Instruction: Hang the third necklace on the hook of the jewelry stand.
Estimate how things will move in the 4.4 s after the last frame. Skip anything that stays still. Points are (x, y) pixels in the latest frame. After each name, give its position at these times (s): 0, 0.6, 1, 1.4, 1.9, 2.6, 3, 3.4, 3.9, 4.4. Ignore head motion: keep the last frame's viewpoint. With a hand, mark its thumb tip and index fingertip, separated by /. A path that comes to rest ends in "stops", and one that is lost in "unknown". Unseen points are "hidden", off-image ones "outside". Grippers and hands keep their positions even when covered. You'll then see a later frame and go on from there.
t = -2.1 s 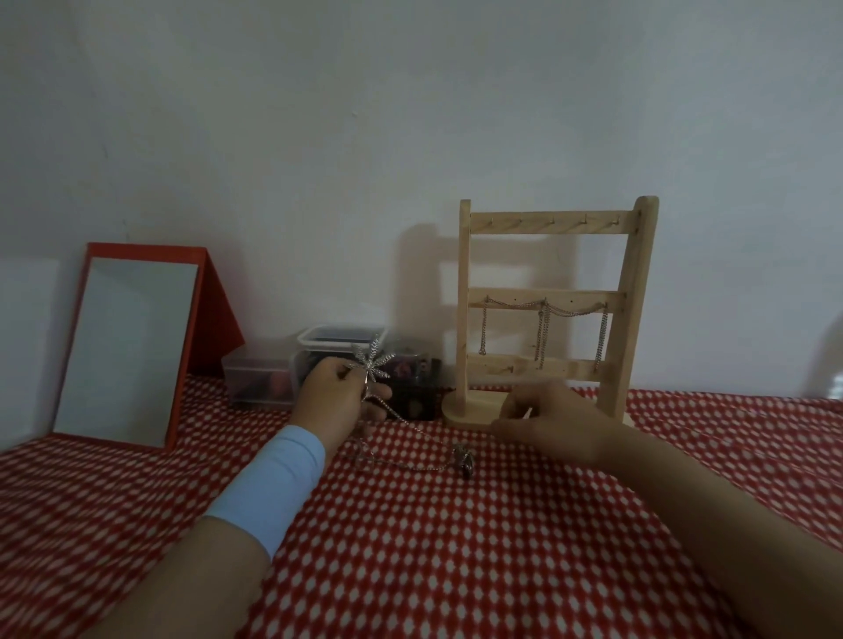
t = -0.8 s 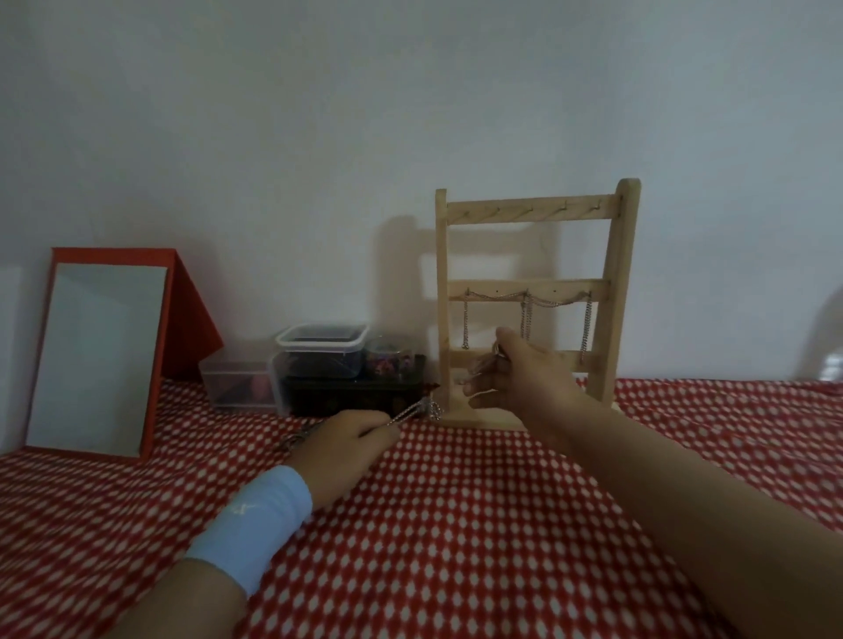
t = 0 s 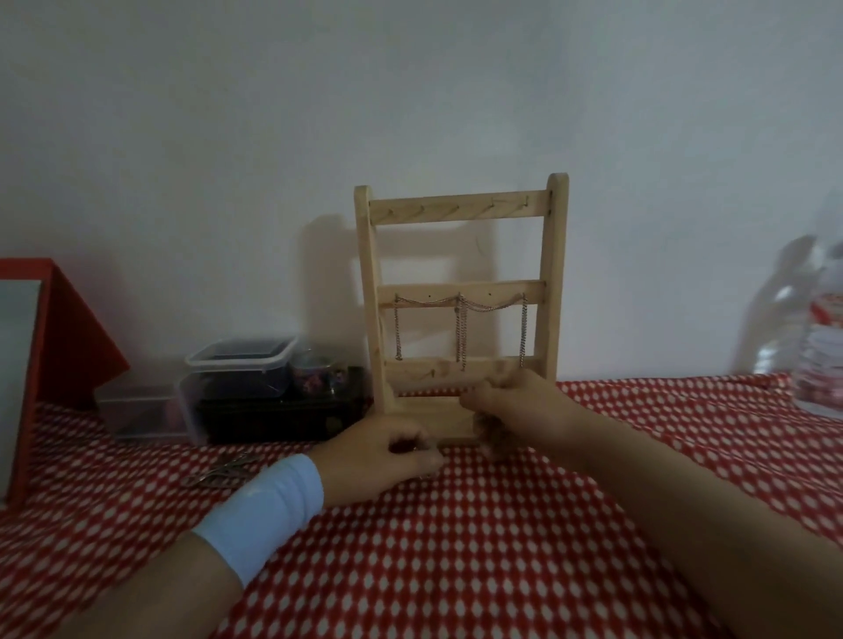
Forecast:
tangled silver necklace with leaf pendant and rings: (428, 455) (413, 446) (415, 443) (430, 441) (421, 430) (423, 446) (425, 433) (411, 456) (424, 450) (429, 441)
left hand: (441, 449)/(444, 466) (426, 459)/(427, 431) (426, 451)/(420, 434) (423, 440)/(433, 428) (418, 434)/(422, 424) (417, 436)/(428, 439) (424, 441)/(433, 427) (417, 435)/(426, 440) (421, 459)/(424, 438) (431, 445)/(428, 442)
right hand: (463, 396)/(467, 420) (437, 424)/(435, 433) (429, 424)/(430, 448) (437, 429)/(440, 453) (425, 413)/(430, 442) (437, 424)/(424, 418) (434, 426)/(431, 417) (418, 442)/(419, 436) (431, 442)/(428, 459) (431, 434)/(436, 457)

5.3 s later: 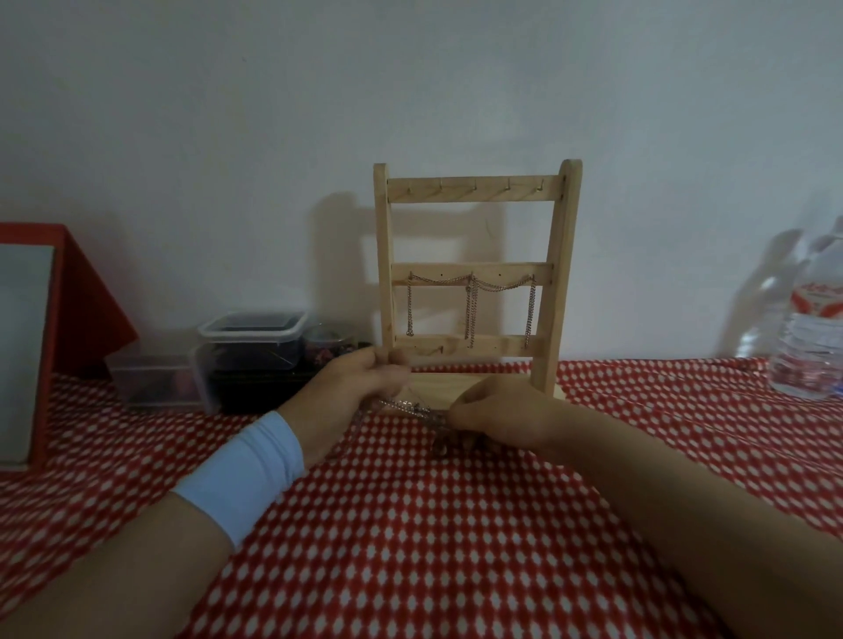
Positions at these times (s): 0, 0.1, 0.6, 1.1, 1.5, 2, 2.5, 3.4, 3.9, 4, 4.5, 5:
tangled silver necklace with leaf pendant and rings: (429, 418) (434, 428) (433, 412) (419, 424) (425, 410) (427, 412) (416, 426) (428, 403) (425, 404) (424, 455) (426, 401) (410, 438)
left hand: (411, 370)/(416, 369) (414, 421)/(419, 393) (395, 348)/(413, 370) (424, 385)/(422, 390) (439, 421)/(432, 407) (421, 393)/(433, 407) (423, 400)/(427, 401) (418, 381)/(434, 385) (419, 362)/(432, 358) (426, 364)/(435, 360) (424, 411)/(436, 428) (409, 429)/(412, 431)
right hand: (440, 417)/(447, 437) (439, 413)/(442, 435) (436, 419)/(451, 425) (430, 408)/(424, 393) (436, 398)/(430, 398) (432, 398)/(423, 395) (437, 392)/(439, 420) (436, 376)/(418, 396) (437, 402)/(422, 394) (428, 391)/(422, 403) (478, 335)/(462, 348) (457, 428)/(446, 424)

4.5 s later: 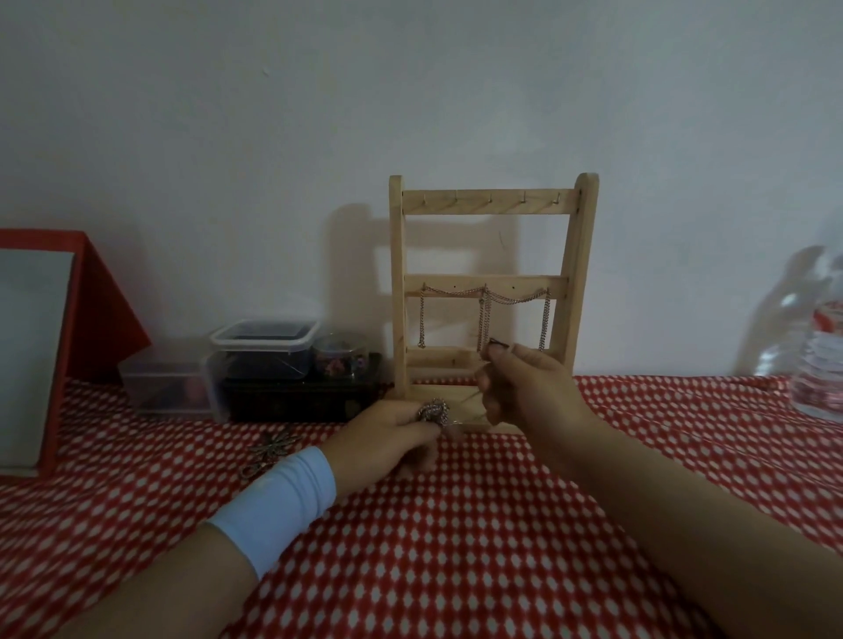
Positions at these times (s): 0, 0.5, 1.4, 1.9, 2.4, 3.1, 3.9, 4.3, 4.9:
tangled silver necklace with leaf pendant and rings: (437, 415) (421, 452) (453, 434) (437, 418) (438, 444) (442, 419) (447, 411) (442, 401) (427, 402)
left hand: (435, 425)/(448, 442) (419, 443)/(422, 445) (438, 408)/(432, 415) (437, 408)/(439, 420) (439, 403)/(446, 441) (422, 406)/(439, 420) (444, 409)/(454, 411) (434, 399)/(444, 417) (422, 395)/(434, 400)
right hand: (491, 349)/(474, 361) (469, 443)/(457, 439) (443, 400)/(470, 438) (450, 402)/(449, 423) (451, 420)/(447, 432) (451, 402)/(452, 412) (452, 390)/(453, 425) (454, 378)/(438, 397) (447, 388)/(435, 406)

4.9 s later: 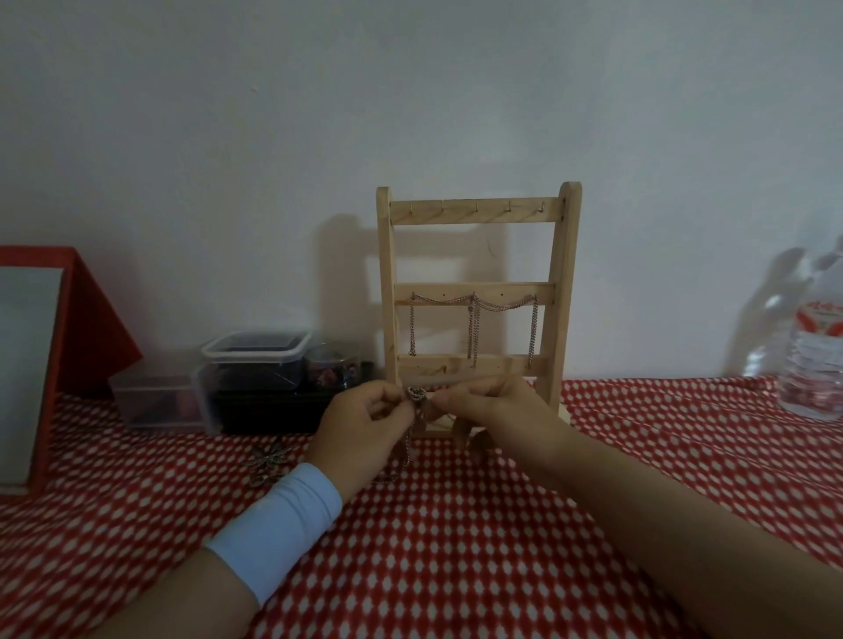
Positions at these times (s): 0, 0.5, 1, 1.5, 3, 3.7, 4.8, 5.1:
tangled silver necklace with leaf pendant and rings: (418, 410) (436, 405) (430, 400) (419, 400) (415, 380) (414, 364) (455, 341) (431, 336)
left hand: (413, 403)/(425, 408) (428, 404)/(437, 401) (432, 405)/(454, 397) (404, 368)/(391, 404) (399, 344)/(401, 334) (379, 267)/(389, 269) (430, 260)/(450, 270) (433, 248)/(445, 268)
right hand: (437, 396)/(426, 414) (429, 421)/(424, 426) (434, 400)/(434, 418) (461, 380)/(464, 399) (423, 391)/(436, 409) (421, 337)/(399, 353) (467, 250)/(459, 283) (454, 267)/(442, 274)

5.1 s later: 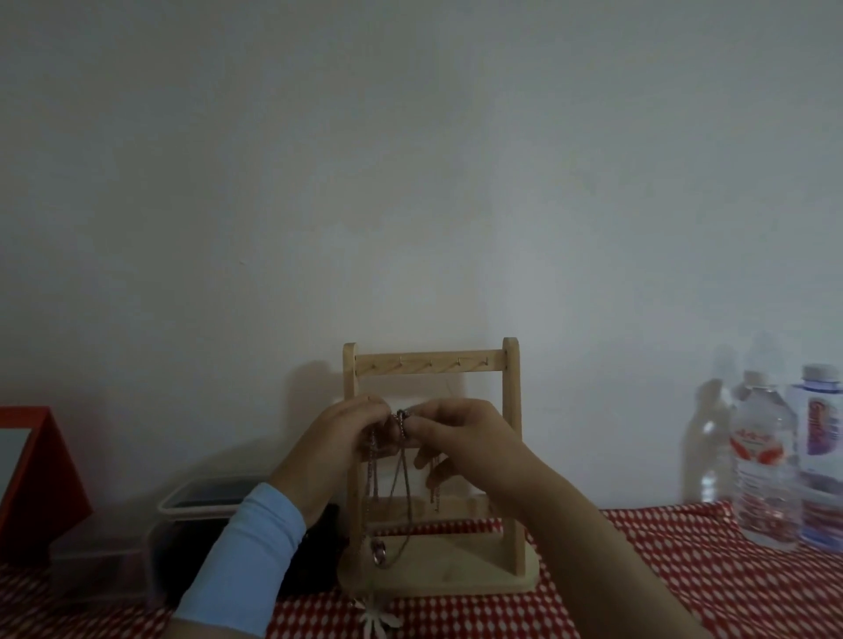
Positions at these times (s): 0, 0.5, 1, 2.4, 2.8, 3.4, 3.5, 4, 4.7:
tangled silver necklace with leaf pendant and rings: (389, 494) (393, 501) (417, 523) (389, 525) (390, 518) (388, 518) (394, 524) (396, 565) (417, 621)
left hand: (390, 406)/(400, 427) (400, 416)/(411, 422) (411, 430)/(412, 448) (409, 425)/(424, 431) (398, 414)/(407, 420) (394, 425)/(408, 443) (399, 428)/(412, 446) (409, 468)/(422, 486) (460, 548)/(460, 582)
right hand: (409, 423)/(400, 429) (408, 425)/(407, 414) (423, 446)/(425, 467) (432, 421)/(419, 435) (413, 424)/(422, 431) (433, 404)/(423, 426) (417, 414)/(416, 418) (408, 475)/(409, 470) (460, 577)/(456, 578)

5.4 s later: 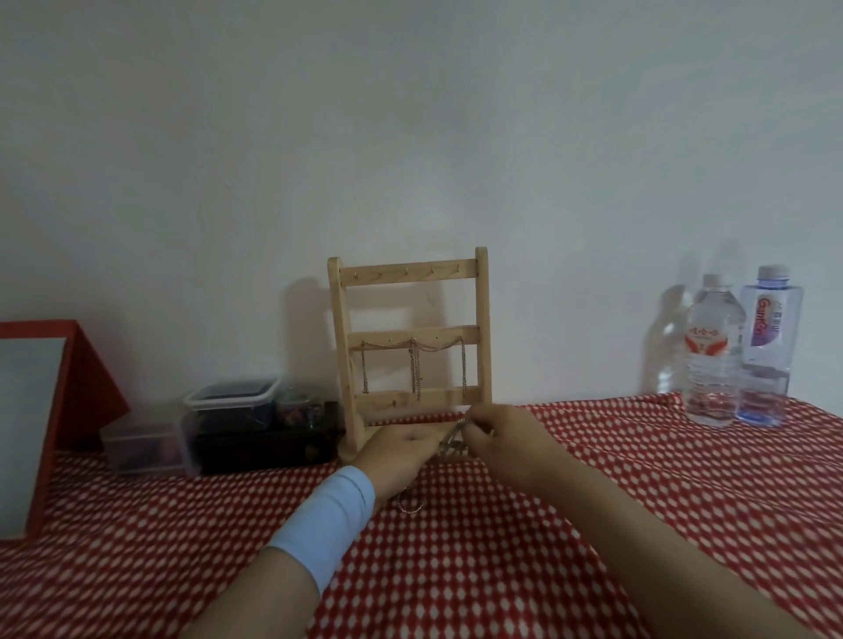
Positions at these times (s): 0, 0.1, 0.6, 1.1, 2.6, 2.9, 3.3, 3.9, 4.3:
tangled silver necklace with leaf pendant and rings: (441, 455) (446, 449) (443, 503) (419, 482) (458, 491) (465, 508) (426, 512) (443, 530) (431, 526)
left hand: (441, 430)/(451, 448) (445, 435)/(446, 444) (437, 471)/(427, 487) (406, 454)/(428, 455) (423, 492)/(435, 484) (420, 499)/(434, 494) (419, 500)/(423, 498) (427, 488)/(417, 514) (437, 509)/(448, 502)
right hand: (464, 422)/(469, 448) (467, 410)/(469, 436) (441, 458)/(456, 494) (426, 438)/(449, 472) (483, 436)/(501, 469) (467, 462)/(450, 455) (431, 517)/(424, 511) (440, 507)/(443, 522) (433, 534)/(455, 507)

